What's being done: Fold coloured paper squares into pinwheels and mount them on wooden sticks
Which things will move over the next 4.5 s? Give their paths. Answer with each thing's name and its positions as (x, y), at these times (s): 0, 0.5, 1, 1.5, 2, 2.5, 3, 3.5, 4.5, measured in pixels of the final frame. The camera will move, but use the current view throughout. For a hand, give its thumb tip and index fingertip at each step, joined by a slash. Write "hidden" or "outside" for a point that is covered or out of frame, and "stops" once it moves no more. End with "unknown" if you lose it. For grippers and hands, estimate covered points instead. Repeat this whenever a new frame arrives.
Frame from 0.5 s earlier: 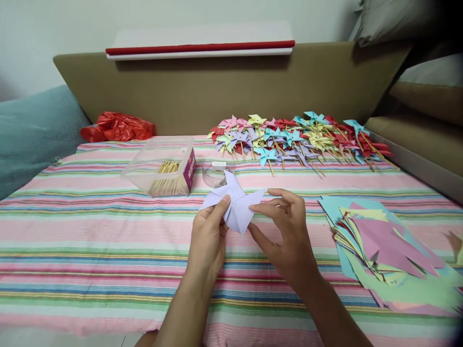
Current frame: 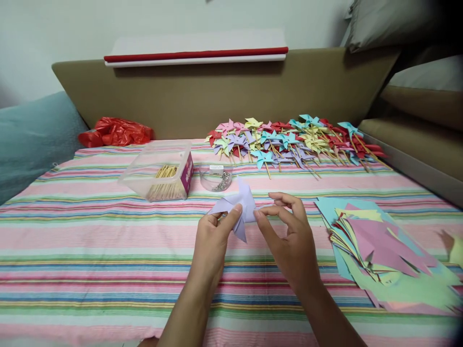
lavender paper pinwheel: (241, 207) (246, 208) (248, 208) (247, 208) (240, 211) (239, 220) (233, 223) (236, 224) (228, 214)
left hand: (243, 206)/(246, 203) (247, 207)/(250, 201) (249, 209)/(253, 204) (251, 209)/(252, 207) (244, 206)/(247, 210) (239, 221)/(243, 227) (225, 230)/(228, 234) (228, 232)/(231, 235) (225, 218)/(225, 226)
right hand: (259, 214)/(256, 216) (257, 213)/(257, 216) (257, 213)/(257, 215) (254, 213)/(255, 216) (250, 223)/(254, 222) (283, 196)/(277, 197) (217, 178)/(216, 180) (219, 185)/(222, 182) (290, 224)/(288, 222)

